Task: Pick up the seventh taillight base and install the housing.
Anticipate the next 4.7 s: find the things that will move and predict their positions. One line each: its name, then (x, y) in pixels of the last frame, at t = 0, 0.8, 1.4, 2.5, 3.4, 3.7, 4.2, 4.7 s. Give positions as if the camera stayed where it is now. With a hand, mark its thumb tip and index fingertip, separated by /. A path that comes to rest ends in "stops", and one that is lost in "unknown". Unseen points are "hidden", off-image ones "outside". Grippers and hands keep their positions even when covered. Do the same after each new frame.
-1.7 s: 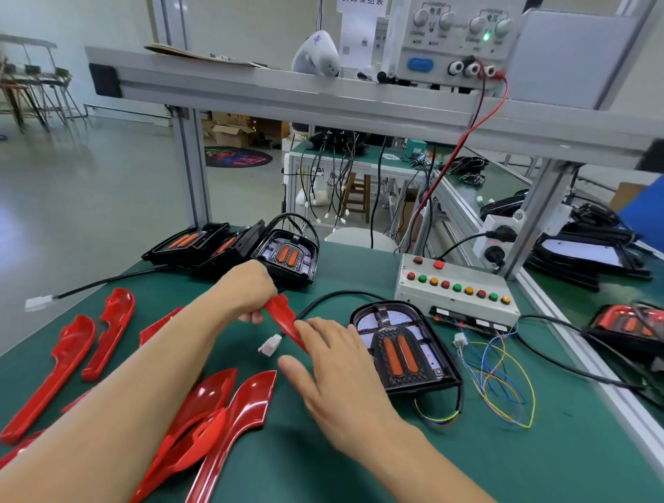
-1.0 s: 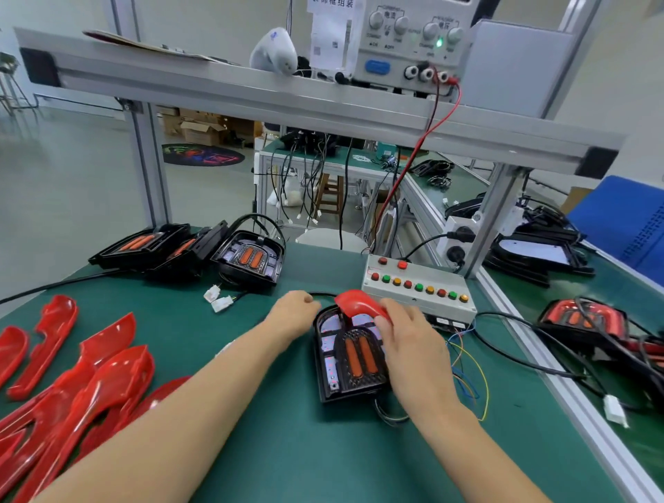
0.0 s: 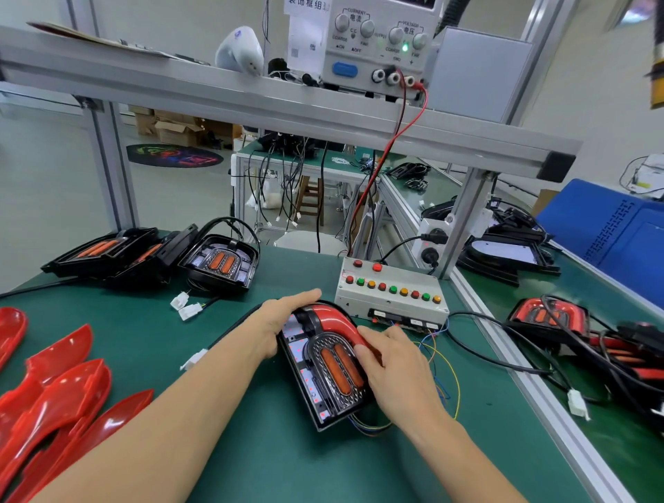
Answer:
black taillight base with cable: (330, 367) (338, 364) (336, 364) (287, 357) (230, 364) (233, 363) (244, 358) (230, 356)
curved red housing piece: (342, 326) (349, 339) (345, 339) (336, 322) (306, 309) (308, 310) (308, 312) (305, 320)
curved red housing piece: (8, 332) (8, 332) (8, 332) (8, 332) (8, 332) outside (24, 261) (123, 268)
left hand: (325, 300)/(322, 311) (319, 311)/(319, 313) (316, 312)/(314, 313) (277, 308)/(288, 302) (37, 322)/(5, 317) (15, 333)/(5, 335) (55, 262)/(40, 272) (139, 230)/(136, 231)
right hand: (355, 337)/(346, 320) (341, 364)/(340, 361) (340, 366)/(338, 359) (339, 339)/(336, 342) (299, 338)/(302, 308) (301, 341)/(301, 316) (305, 334)/(302, 310) (292, 325)/(290, 303)

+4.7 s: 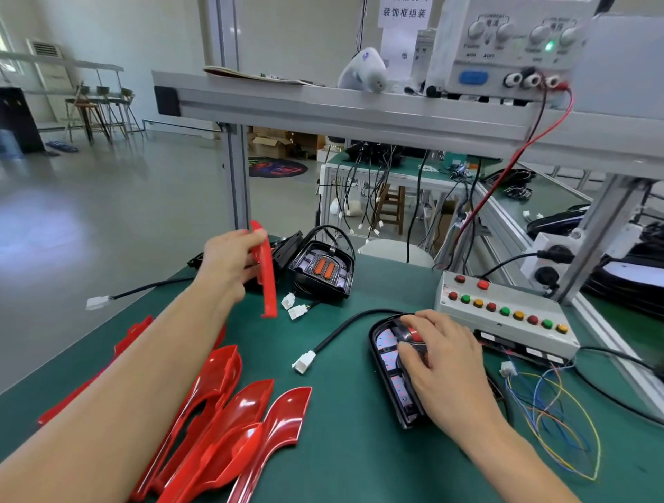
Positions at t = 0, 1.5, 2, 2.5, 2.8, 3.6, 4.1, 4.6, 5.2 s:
black taillight base with cable: (403, 368) (409, 373) (407, 375) (432, 361) (431, 361) (426, 349) (440, 349) (447, 345) (465, 348)
curved red housing piece: (415, 334) hidden (442, 339) (454, 347) (454, 348) (443, 323) (454, 325) (467, 322) (502, 339)
curved red housing piece: (266, 270) (424, 323) (421, 344) (401, 350) (398, 354) (398, 352) (407, 352) (416, 346) (433, 338)
left hand: (267, 236)/(265, 237) (378, 335)/(375, 337) (375, 306)/(391, 313) (379, 308)/(395, 309) (405, 326)/(396, 309) (386, 309)/(372, 294) (404, 316)/(397, 304) (431, 328)/(412, 310) (450, 319)/(453, 303)
right hand: (403, 338)/(398, 314) (432, 346)/(431, 329) (436, 369)/(439, 364) (410, 404)/(422, 372) (401, 397)/(415, 372) (429, 385)/(428, 376) (426, 402)/(428, 380) (435, 392)/(445, 371) (528, 347)/(489, 341)

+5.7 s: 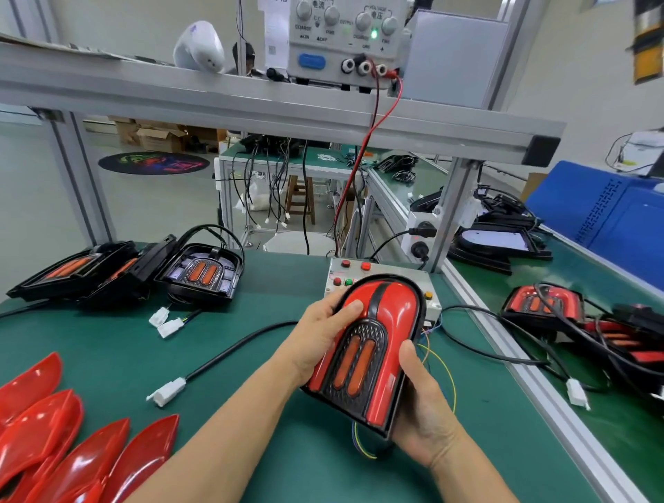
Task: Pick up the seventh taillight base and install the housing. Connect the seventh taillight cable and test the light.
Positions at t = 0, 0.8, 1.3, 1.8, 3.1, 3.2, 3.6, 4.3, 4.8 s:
black taillight base with cable: (363, 351) (404, 343) (513, 314) (588, 301) (524, 378) stops
curved red housing piece: (394, 342) (430, 341) (534, 321) (608, 300) (549, 371) stops
curved red housing piece: (334, 337) (384, 325) (492, 286) (565, 278) (494, 362) stops
grey test box with colored buttons: (379, 280) (379, 280) (379, 280) (379, 280) (386, 294) (387, 293) (362, 290) (339, 282) (335, 284)
left hand: (364, 305)/(374, 293) (271, 340)/(261, 324) (275, 310)/(278, 306) (303, 300)/(305, 302) (355, 303)/(376, 303) (340, 298)/(359, 300) (317, 296)/(335, 295) (306, 292)/(321, 280) (368, 318)/(393, 312)
right hand: (391, 350)/(344, 340) (430, 337)/(375, 322) (558, 300)/(493, 278) (650, 271)/(562, 266) (437, 324)/(434, 284) (441, 313)/(446, 286) (416, 315)/(408, 284) (413, 298)/(404, 267) (394, 307)/(374, 285)

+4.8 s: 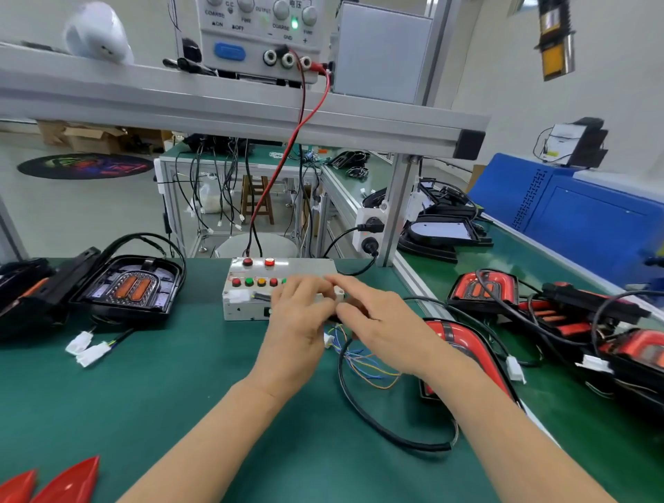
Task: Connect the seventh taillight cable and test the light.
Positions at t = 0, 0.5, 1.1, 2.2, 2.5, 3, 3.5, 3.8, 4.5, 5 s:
colored test wires with white connector: (365, 361) (366, 354) (314, 355) (263, 358) (290, 357) (294, 344) (265, 367) (258, 364) (255, 370) (251, 373)
left hand: (312, 322)/(337, 313) (322, 345)/(340, 327) (251, 336)/(262, 333) (224, 319)/(235, 271) (248, 354)/(296, 295) (288, 356)/(296, 357) (261, 329)/(270, 342) (251, 316)/(260, 327) (263, 332)/(273, 317) (268, 336)/(277, 334)
right hand: (335, 308)/(314, 287) (423, 296)/(409, 304) (427, 297)/(413, 287) (346, 355)/(334, 355) (354, 322)/(345, 317) (343, 319)/(330, 295) (323, 299)/(312, 277) (303, 300)/(313, 330) (304, 321)/(301, 338) (302, 340)/(297, 328)

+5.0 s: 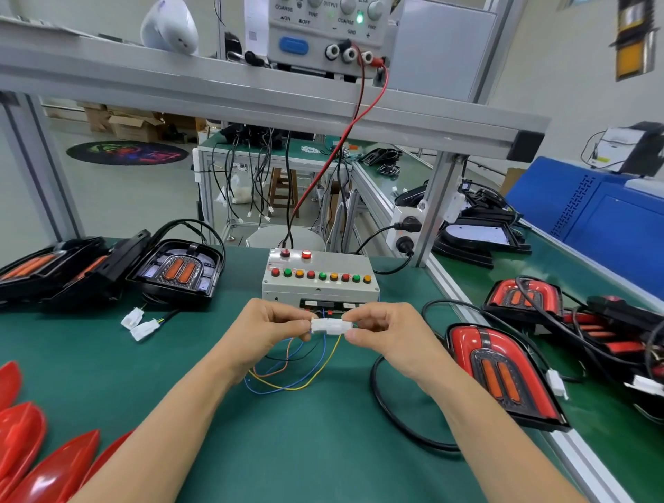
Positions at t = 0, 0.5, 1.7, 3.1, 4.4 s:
black taillight base with cable: (502, 375) (502, 375) (499, 373) (478, 350) (452, 351)
curved red housing piece: (527, 367) (527, 367) (518, 351) (506, 343) (477, 346)
curved red housing piece: (465, 353) (465, 353) (465, 362) (445, 331) (419, 337)
colored test wires with white connector: (293, 361) (294, 375) (318, 368) (314, 360) (314, 360)
left hand: (309, 326)/(318, 326) (309, 344)/(323, 340) (316, 340)/(324, 338) (300, 314)/(315, 310) (262, 301)/(272, 265)
right hand: (343, 334)/(339, 321) (331, 348)/(322, 342) (519, 359)/(544, 345) (516, 341)/(471, 336) (482, 337)/(444, 341)

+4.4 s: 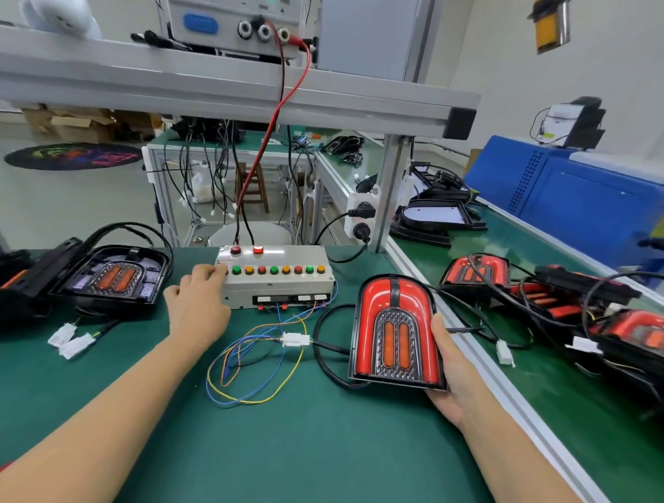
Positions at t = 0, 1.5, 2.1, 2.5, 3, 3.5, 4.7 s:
left hand: (210, 303)/(219, 264) (335, 291)/(311, 252) (336, 300)/(305, 258) (333, 302)/(307, 262) (327, 307)/(309, 265) (324, 302)/(309, 265) (319, 301)/(309, 256)

